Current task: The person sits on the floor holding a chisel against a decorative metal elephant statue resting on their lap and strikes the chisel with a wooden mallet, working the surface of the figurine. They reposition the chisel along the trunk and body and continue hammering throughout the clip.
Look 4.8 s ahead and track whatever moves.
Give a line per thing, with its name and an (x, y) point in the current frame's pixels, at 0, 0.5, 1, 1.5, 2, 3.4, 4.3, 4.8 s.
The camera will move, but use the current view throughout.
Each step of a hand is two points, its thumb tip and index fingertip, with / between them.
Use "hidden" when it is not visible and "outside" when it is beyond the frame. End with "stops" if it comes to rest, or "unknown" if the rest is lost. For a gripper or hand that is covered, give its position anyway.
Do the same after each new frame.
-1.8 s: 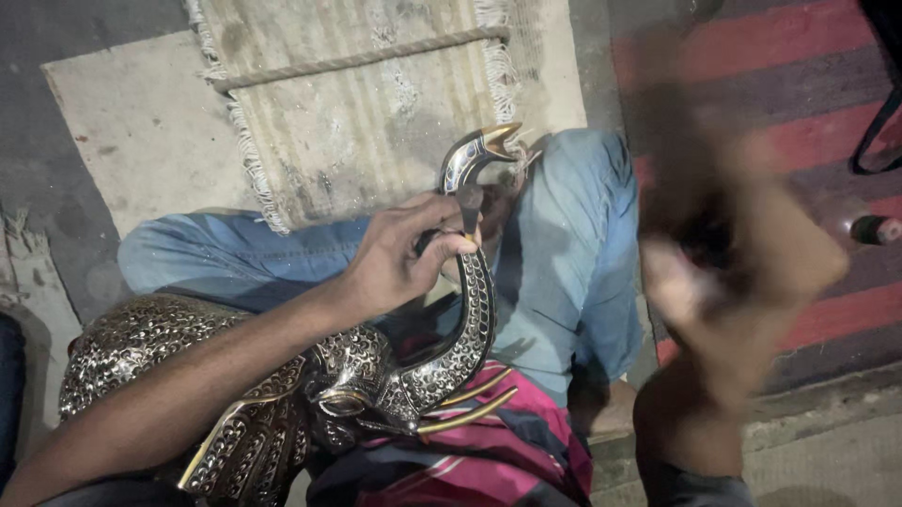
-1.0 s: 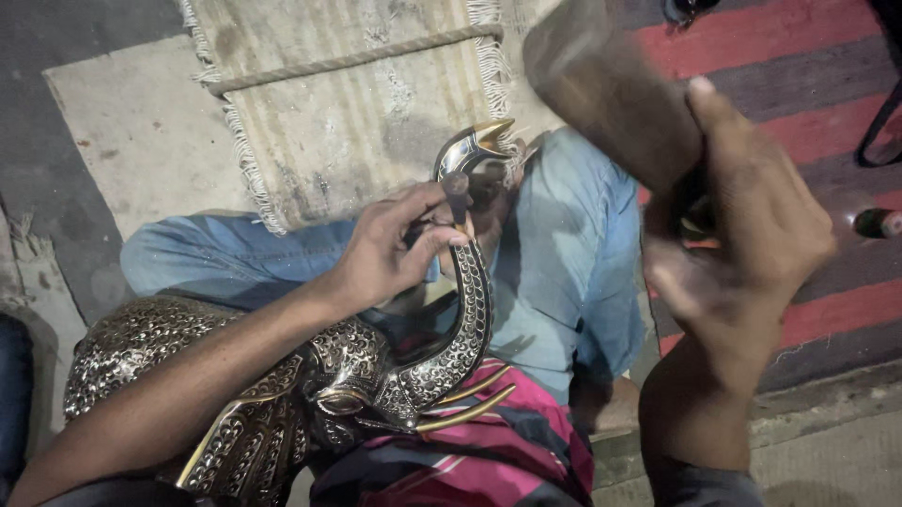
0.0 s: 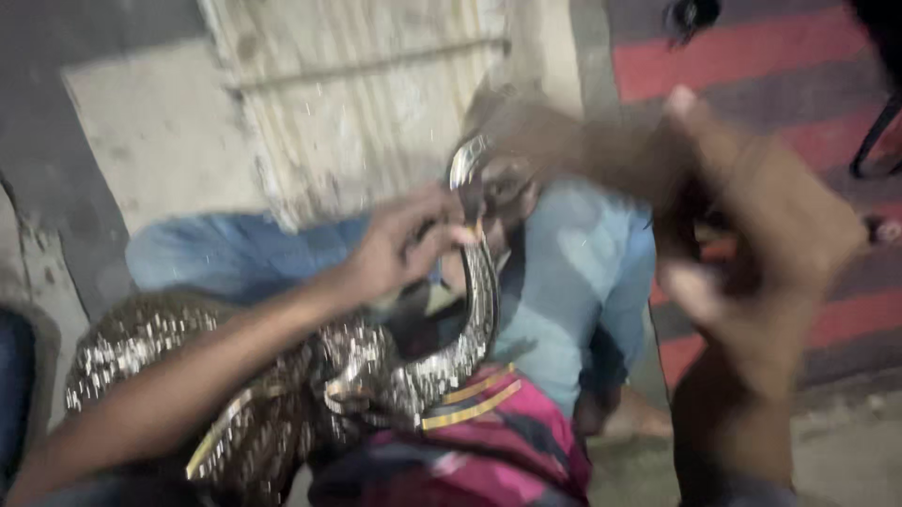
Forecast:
wooden mallet: (620, 158) (608, 176) (620, 163) (637, 130) (607, 171) (603, 159) (574, 148) (578, 72)
small metal chisel: (471, 207) (477, 209) (481, 210) (470, 199) (458, 187) (460, 205) (463, 203) (454, 188)
left hand: (465, 232)/(470, 217) (466, 238)/(480, 216) (467, 237)/(487, 209) (471, 234)/(467, 204) (465, 224)/(459, 204) (462, 227)/(465, 216) (463, 225)/(467, 206) (463, 223)/(462, 203)
right hand: (681, 230)/(659, 148) (673, 202)/(653, 106) (684, 218)/(647, 147) (696, 203)/(684, 113) (655, 232)/(635, 143) (671, 217)/(625, 126) (649, 182)/(616, 107) (632, 131)/(653, 47)

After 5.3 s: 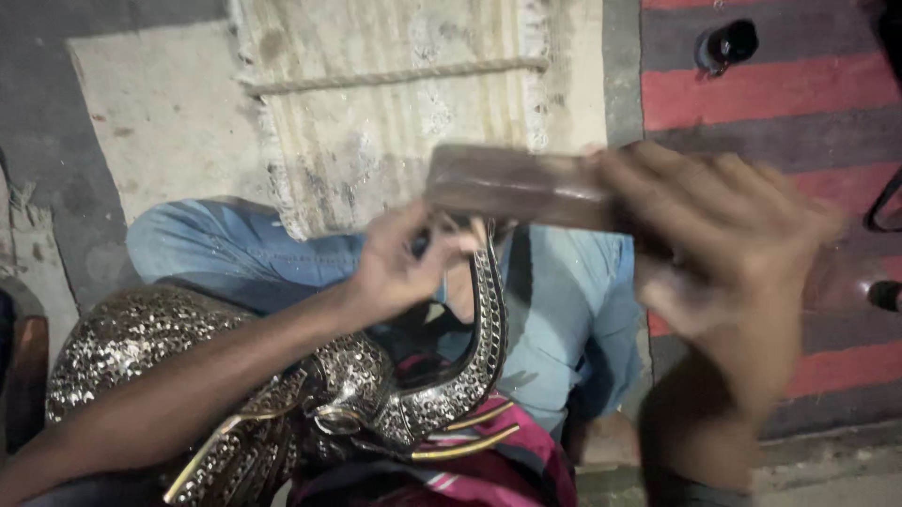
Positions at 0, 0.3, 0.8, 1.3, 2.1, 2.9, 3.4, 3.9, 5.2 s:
wooden mallet: (585, 194) (677, 225) (680, 233) (655, 199) (685, 208) (701, 185) (654, 167) (672, 166) (665, 170)
small metal chisel: (459, 223) (474, 162) (517, 183) (512, 198) (515, 201) (519, 192) (519, 183) (517, 190) (526, 177)
left hand: (470, 237)/(464, 223) (466, 211)/(473, 169) (493, 218)/(511, 175) (488, 218)/(511, 177) (485, 219)/(513, 191) (493, 219)/(515, 179) (495, 215)/(515, 173) (491, 214)/(511, 177) (504, 206)/(518, 164)
right hand: (645, 253)/(622, 170) (612, 265)/(653, 220) (623, 278)/(672, 242) (704, 252)/(735, 168) (705, 238)/(687, 177) (702, 236)/(695, 161) (687, 237)/(724, 148) (705, 231)/(716, 154) (725, 228)/(723, 158)

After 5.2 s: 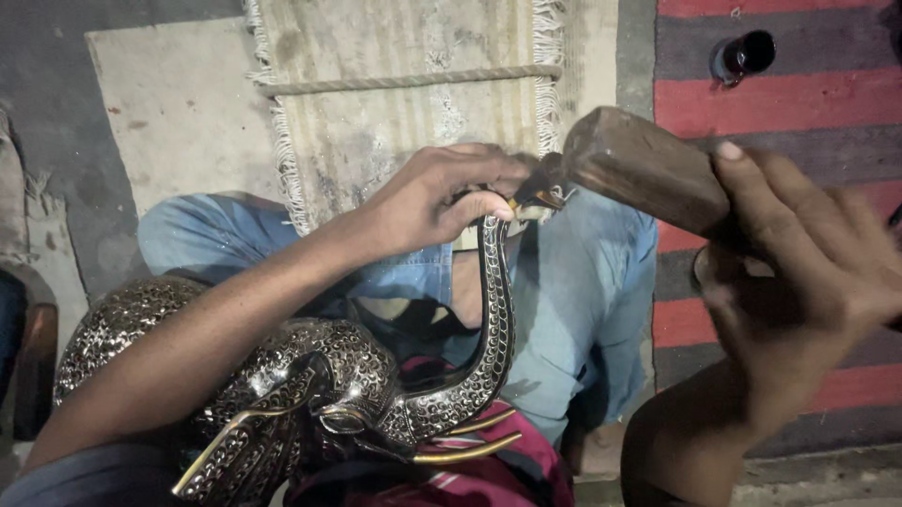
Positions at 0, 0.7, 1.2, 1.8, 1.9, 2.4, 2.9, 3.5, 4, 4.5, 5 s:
wooden mallet: (676, 183) (682, 156) (686, 157) (740, 161) (668, 176) (658, 179) (648, 160) (808, 128) (686, 142) (680, 151) (681, 156)
small metal chisel: (536, 184) (534, 171) (537, 176) (537, 179) (532, 182) (532, 178) (530, 153) (537, 156) (538, 157) (538, 158) (543, 152)
left hand: (512, 212)/(528, 172) (513, 210)/(525, 162) (511, 209)/(525, 167) (508, 210)/(532, 177) (506, 210)/(531, 174) (515, 204)/(534, 159) (516, 197)/(530, 169) (516, 194)/(524, 164) (515, 197)/(528, 164) (511, 192)/(524, 174) (516, 188)/(533, 149)
right hand: (735, 243)/(736, 174) (714, 235)/(758, 147) (699, 239)/(725, 127) (694, 246)/(739, 133) (726, 249)/(716, 151) (728, 246)/(714, 164) (705, 223)/(714, 144) (703, 205)/(746, 97) (723, 191)/(734, 82) (744, 225)/(738, 132) (739, 223)/(734, 137)

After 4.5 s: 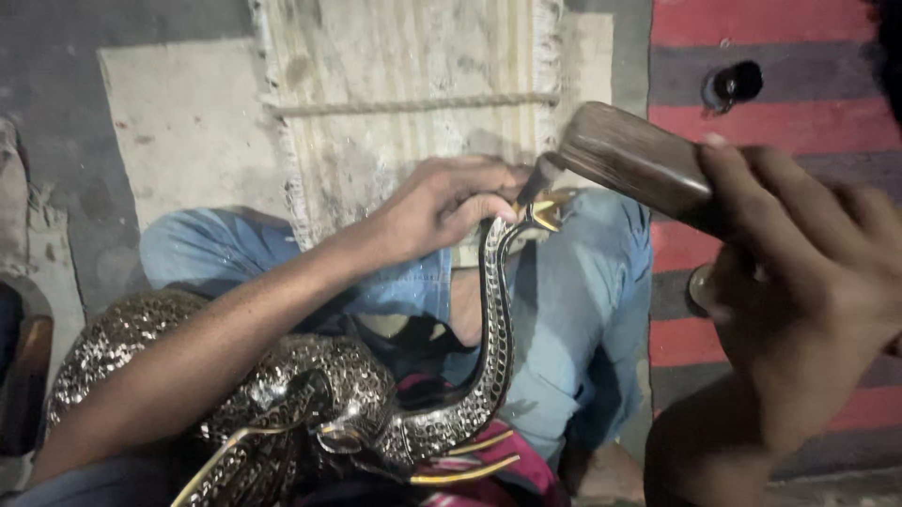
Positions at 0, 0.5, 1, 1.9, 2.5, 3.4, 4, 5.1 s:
wooden mallet: (674, 179) (675, 183) (811, 128) (669, 248) (799, 143) (743, 106) (706, 147) (690, 153)
small metal chisel: (537, 182) (542, 176) (542, 160) (541, 161) (533, 161) (540, 165) (547, 170) (545, 157)
left hand: (511, 213)/(523, 197) (515, 210)/(532, 172) (521, 209)/(534, 173) (528, 208)/(533, 163) (524, 203)/(525, 159) (522, 203)/(532, 165) (524, 202)/(535, 171) (521, 196)/(533, 163)
right hand: (737, 251)/(729, 163) (731, 249)/(725, 167) (746, 189)/(759, 100) (599, 276)/(632, 257) (739, 194)/(803, 93) (752, 175)/(811, 76) (779, 191)/(795, 113) (756, 230)/(742, 138)

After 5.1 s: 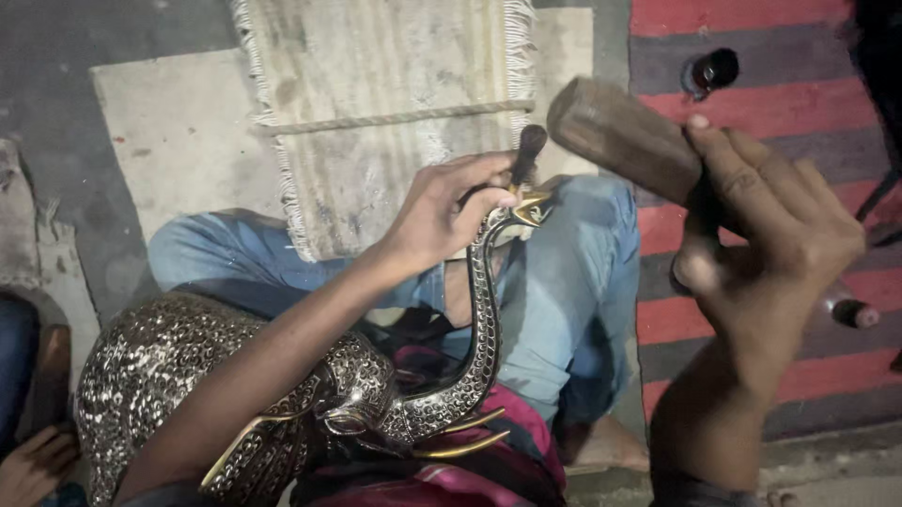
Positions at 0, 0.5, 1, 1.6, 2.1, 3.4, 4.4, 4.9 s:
wooden mallet: (655, 152) (778, 108) (634, 234) (637, 158) (628, 165) (610, 175) (626, 178) (653, 218)
small metal chisel: (526, 156) (515, 164) (491, 166) (493, 179) (498, 184) (496, 183) (459, 146) (455, 194)
left hand: (504, 195)/(514, 162) (501, 196)/(509, 168) (488, 203)/(494, 166) (492, 206)/(488, 177) (492, 212)/(495, 177) (483, 201)/(491, 172) (467, 193)/(477, 171) (470, 225)/(469, 203)
right hand: (718, 220)/(699, 139) (705, 205)/(707, 103) (587, 252)/(635, 219) (682, 213)/(661, 107) (690, 209)/(691, 142) (686, 219)/(650, 139) (656, 236)/(687, 168) (598, 261)/(614, 241)

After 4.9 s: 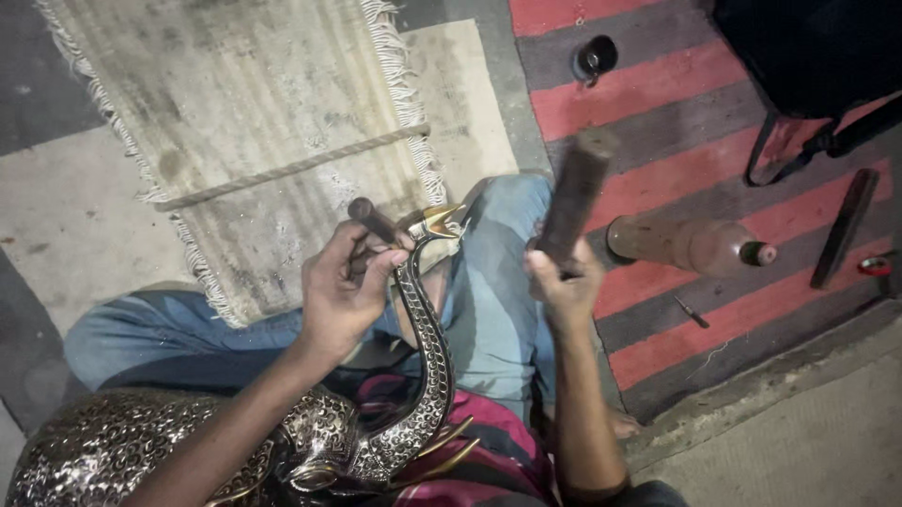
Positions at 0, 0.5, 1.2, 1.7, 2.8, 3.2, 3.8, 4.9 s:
wooden mallet: (571, 204) (494, 158) (504, 215) (462, 213) (509, 138) (491, 201) (527, 175) (406, 192)
small metal chisel: (378, 224) (391, 232) (400, 249) (402, 250) (398, 229) (371, 211) (331, 314) (361, 253)
left hand: (399, 250)/(393, 229) (402, 261)/(401, 247) (401, 264)/(406, 258) (397, 267)/(405, 262) (398, 260)/(399, 242) (384, 255)/(385, 232) (375, 334)/(354, 329) (396, 269)/(368, 255)
right hand: (532, 254)/(543, 232) (547, 202)/(537, 131) (565, 245)/(494, 180) (554, 227)/(507, 173) (579, 212)/(525, 160) (563, 232)/(522, 174) (518, 230)/(548, 172) (417, 239)/(319, 146)

